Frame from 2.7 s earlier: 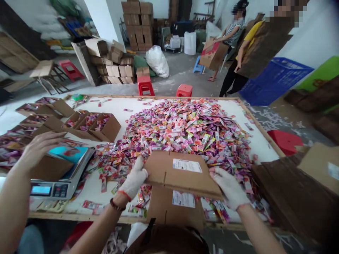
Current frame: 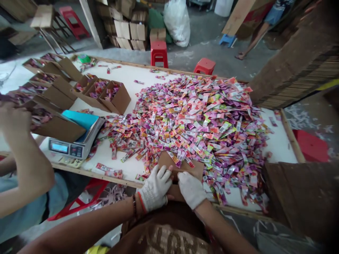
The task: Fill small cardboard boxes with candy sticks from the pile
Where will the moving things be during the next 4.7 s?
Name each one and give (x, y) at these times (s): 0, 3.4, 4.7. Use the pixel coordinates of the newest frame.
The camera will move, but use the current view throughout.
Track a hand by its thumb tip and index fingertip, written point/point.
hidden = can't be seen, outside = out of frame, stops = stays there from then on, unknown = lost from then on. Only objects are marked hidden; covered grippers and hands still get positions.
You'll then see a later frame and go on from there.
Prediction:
small cardboard box with white label: (177, 180) (161, 165) (168, 162)
left hand: (177, 202)/(175, 178) (151, 158)/(150, 147) (153, 149)/(153, 146)
right hand: (185, 181)/(181, 182) (158, 170)/(154, 171) (180, 148)/(179, 143)

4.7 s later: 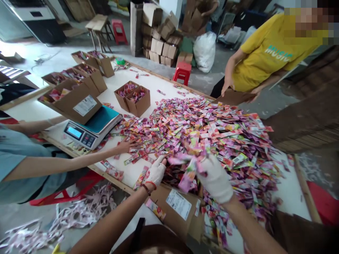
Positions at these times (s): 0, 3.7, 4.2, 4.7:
small cardboard box with white label: (179, 178) hidden (129, 162) (129, 162)
small cardboard box with white label: hidden (201, 183) (191, 198) (185, 189)
right hand: (197, 167)/(195, 162) (231, 213)/(226, 200) (225, 200)/(221, 200) (203, 200)/(203, 196)

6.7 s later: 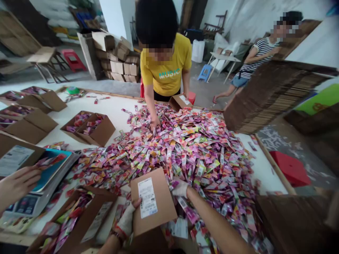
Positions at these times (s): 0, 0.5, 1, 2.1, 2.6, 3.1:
small cardboard box with white label: (153, 202) (142, 211) (138, 210) (161, 213) (160, 214) (165, 210)
left hand: (145, 199)/(146, 197) (131, 204)/(135, 204) (122, 208)/(128, 207) (130, 209)/(130, 201) (158, 239)/(162, 239) (149, 210)/(153, 205)

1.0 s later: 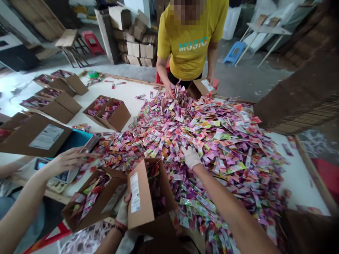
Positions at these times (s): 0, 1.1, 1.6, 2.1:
small cardboard box with white label: (150, 195) (172, 205) (171, 206) (177, 206)
left hand: (135, 192)/(140, 191) (142, 196)/(142, 187) (168, 232)/(173, 232) (161, 203)/(165, 199)
right hand: (187, 153)/(182, 147) (177, 217)/(163, 203) (198, 198)/(196, 181) (215, 190)/(212, 186)

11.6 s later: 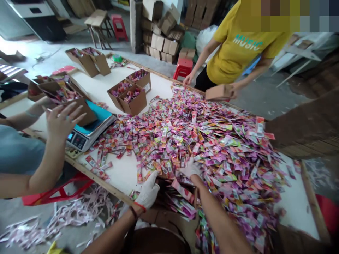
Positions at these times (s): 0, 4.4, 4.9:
small cardboard box with white label: (176, 196) (105, 167) (105, 167)
right hand: (182, 170)/(195, 157) (208, 229)/(204, 223) unknown

